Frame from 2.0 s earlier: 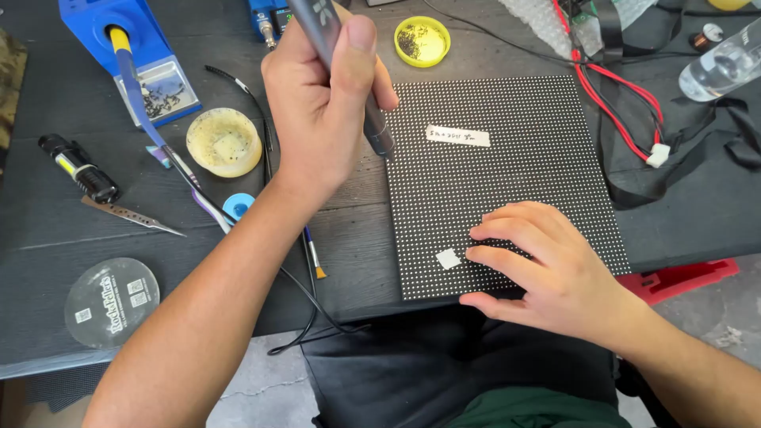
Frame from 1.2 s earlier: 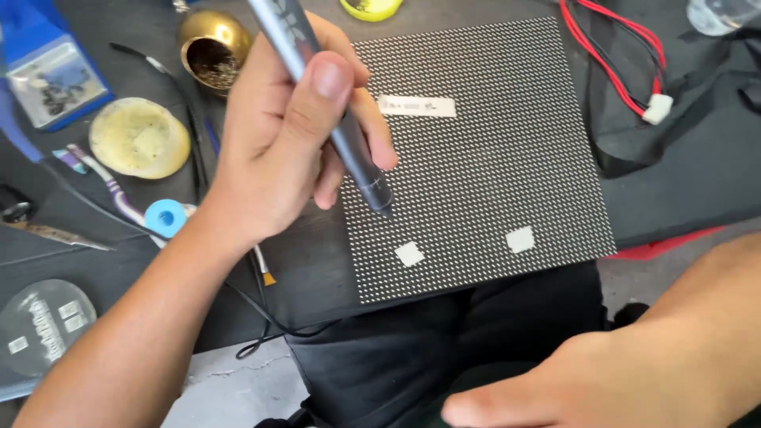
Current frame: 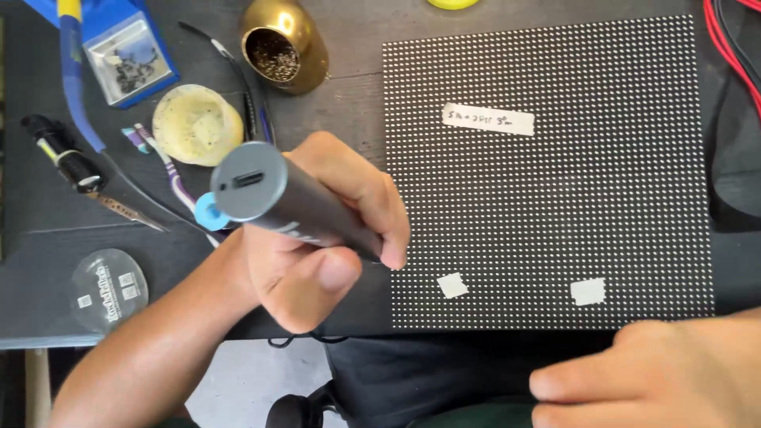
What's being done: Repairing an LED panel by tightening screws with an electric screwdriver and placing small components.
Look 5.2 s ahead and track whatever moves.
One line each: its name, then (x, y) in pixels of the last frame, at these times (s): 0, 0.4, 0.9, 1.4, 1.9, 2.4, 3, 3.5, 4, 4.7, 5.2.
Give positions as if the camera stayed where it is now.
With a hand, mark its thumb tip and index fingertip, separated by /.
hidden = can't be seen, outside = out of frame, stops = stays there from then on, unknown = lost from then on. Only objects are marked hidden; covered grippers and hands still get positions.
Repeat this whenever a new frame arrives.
grey electric screwdriver: (303, 212) (317, 219) (346, 308) (330, 290) (329, 279) (323, 278) (319, 283) (330, 259) (265, 168) (217, 177) (232, 195)
left hand: (354, 264)/(387, 250) (359, 273)/(391, 269) (398, 320)/(401, 271) (385, 299)/(393, 266) (386, 296)/(399, 258) (382, 291)/(396, 254) (378, 300)/(393, 260) (393, 291)/(409, 245) (290, 182)/(320, 158) (205, 187)/(259, 151) (239, 218)/(295, 167)
right hand: (600, 410)/(550, 407) (469, 395)/(421, 381) (466, 376)/(443, 367) (460, 363)/(396, 360) (458, 358)/(408, 356) (454, 355)/(421, 346) (455, 354)/(421, 340) (455, 353)/(424, 339) (460, 369)/(452, 335) (499, 9)/(503, 8) (541, 68)/(518, 28)

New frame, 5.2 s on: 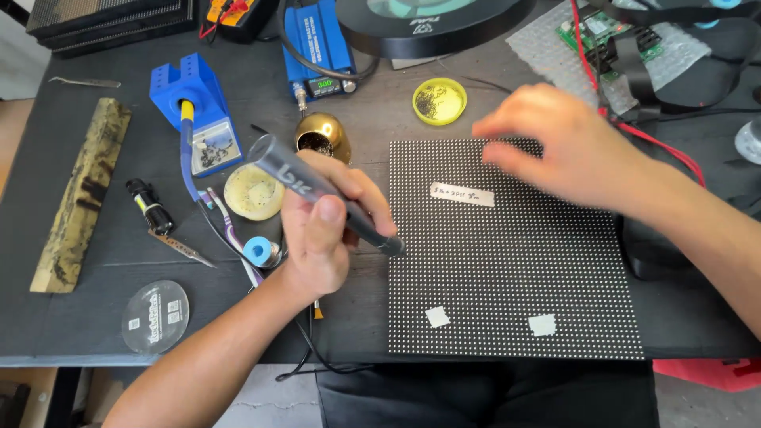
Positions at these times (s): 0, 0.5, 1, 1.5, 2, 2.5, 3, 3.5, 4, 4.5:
grey electric screwdriver: (326, 197) (377, 210) (391, 225) (391, 240) (399, 264) (398, 268) (396, 266) (392, 264) (391, 264) (400, 241)
left hand: (334, 201)/(350, 191) (408, 227)/(406, 246) (418, 241)/(422, 252) (422, 256)/(420, 259) (431, 269)/(432, 261) (431, 273)/(432, 264) (429, 271)/(434, 261) (426, 269)/(431, 260) (425, 269)/(430, 261) (435, 259)/(441, 239)
right hand: (488, 158)/(474, 137) (488, 279)/(452, 210) (486, 273)/(452, 205) stops

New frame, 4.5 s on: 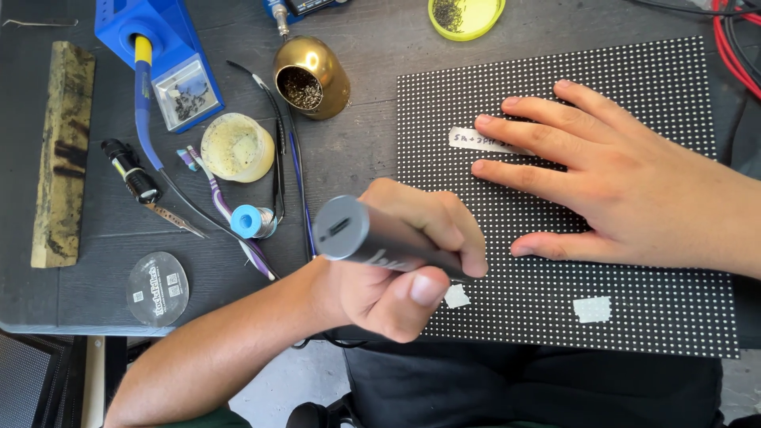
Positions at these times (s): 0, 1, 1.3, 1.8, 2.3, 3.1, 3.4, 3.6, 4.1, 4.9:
grey electric screwdriver: (386, 244) (399, 248) (404, 246) (410, 306) (426, 264) (448, 256) (424, 257) (429, 248) (421, 240) (379, 228)
left hand: (438, 274)/(450, 236) (451, 280)/(456, 240) (457, 274)/(460, 236) (466, 317)/(478, 275) (477, 290)/(482, 264) (476, 294)/(486, 267) (465, 306)/(473, 283) (468, 285)/(476, 268) (474, 273)/(483, 254) (434, 267)/(441, 222)
right hand: (518, 254)/(480, 170) (517, 207)/(512, 188) (518, 208)/(510, 187) (519, 210)/(519, 195) (519, 209)/(520, 194) (499, 70)/(515, 55) (482, 14)/outside (499, 185)/(486, 170) (511, 279)/(496, 241) (471, 262)/(473, 250)

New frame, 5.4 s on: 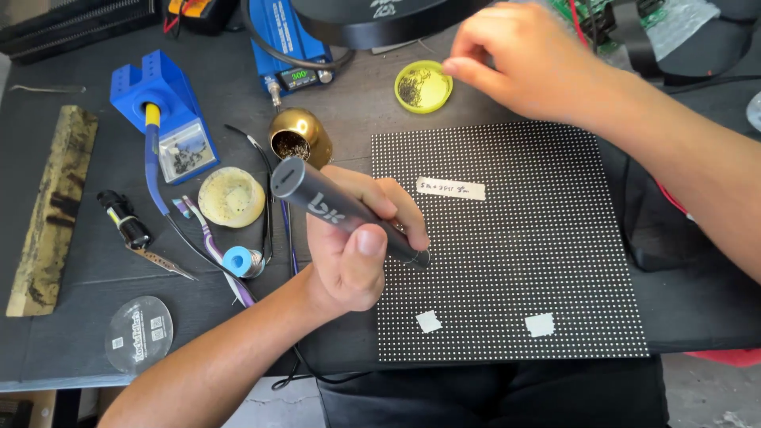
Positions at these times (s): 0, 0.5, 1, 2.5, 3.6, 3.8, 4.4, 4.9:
grey electric screwdriver: (345, 214) (394, 222) (475, 235) (471, 295) (471, 284) (467, 269) (458, 265) (474, 239)
left hand: (375, 226)/(381, 209) (433, 246)/(436, 224) (521, 263)/(502, 270) (501, 307)/(502, 284) (504, 303)/(504, 279) (502, 298)/(503, 277) (500, 297)/(500, 275) (526, 275)/(514, 277)
right hand: (445, 71)/(461, 70) (487, 165)/(482, 150) (491, 211)/(481, 183) (496, 212)/(483, 185) (483, 289)/(503, 276) (483, 288)/(500, 277) (478, 302)/(493, 280) (494, 208)/(495, 199)

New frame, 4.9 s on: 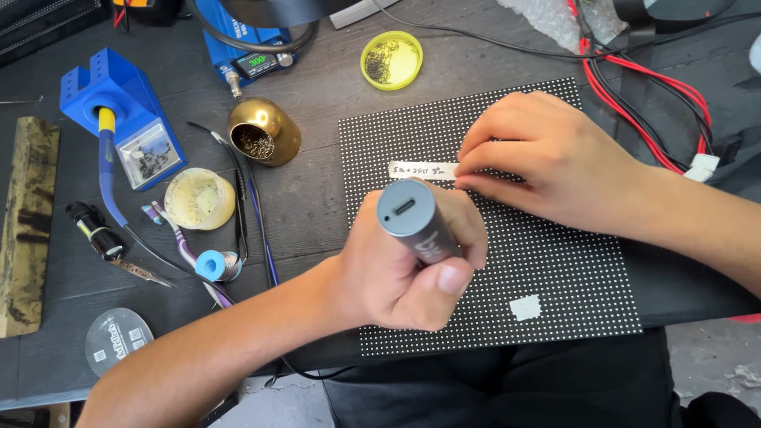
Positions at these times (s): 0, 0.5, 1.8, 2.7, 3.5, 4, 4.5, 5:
grey electric screwdriver: (420, 225) (463, 227) (486, 250) (481, 253) (472, 259) (455, 242) (417, 230) (294, 218)
left hand: (468, 263)/(472, 261) (509, 259)/(499, 262) (517, 276)/(514, 274) (512, 277)/(518, 265) (511, 280)/(519, 271) (514, 278)/(514, 274) (483, 257)/(475, 243) (335, 234)/(342, 205)
right hand: (461, 184)/(462, 174) (463, 183)/(465, 169) (466, 182)/(470, 173) (466, 188)/(477, 179) (470, 189)/(479, 178) (484, 235)/(505, 224) (481, 265)/(483, 260) (457, 143)/(460, 138)

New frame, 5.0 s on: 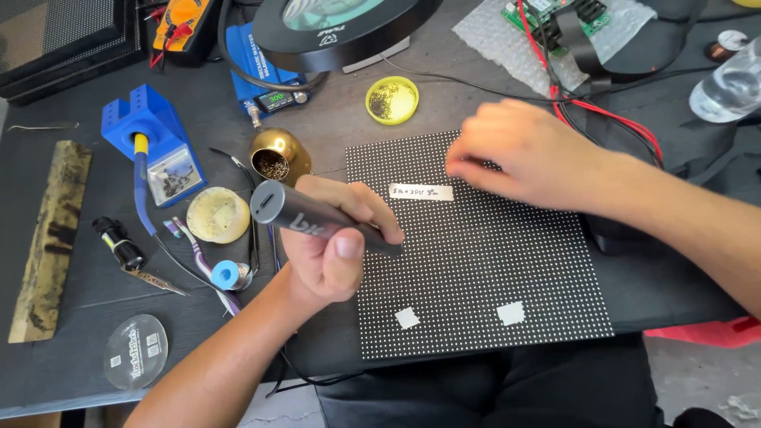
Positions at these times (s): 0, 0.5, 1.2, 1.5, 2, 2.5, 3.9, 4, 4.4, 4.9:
grey electric screwdriver: (323, 221) (272, 213) (281, 222) (281, 247) (291, 264) (294, 263) (298, 269) (297, 269) (295, 278) (293, 284)
black square LED panel: (467, 235) (467, 235) (474, 218) (476, 214) (470, 215) stops
left hand: (356, 232)/(359, 214) (292, 223)/(318, 206) (306, 233)/(321, 222) (309, 262)/(321, 246) (324, 272)/(330, 257) (323, 272)/(331, 264) (326, 278)/(336, 270) (327, 278)/(336, 272) (324, 282)/(335, 279) (321, 286)/(334, 275)
right hand: (449, 172)/(452, 168) (408, 134)/(398, 126) (448, 240)/(406, 188) (449, 234)/(410, 183) stops

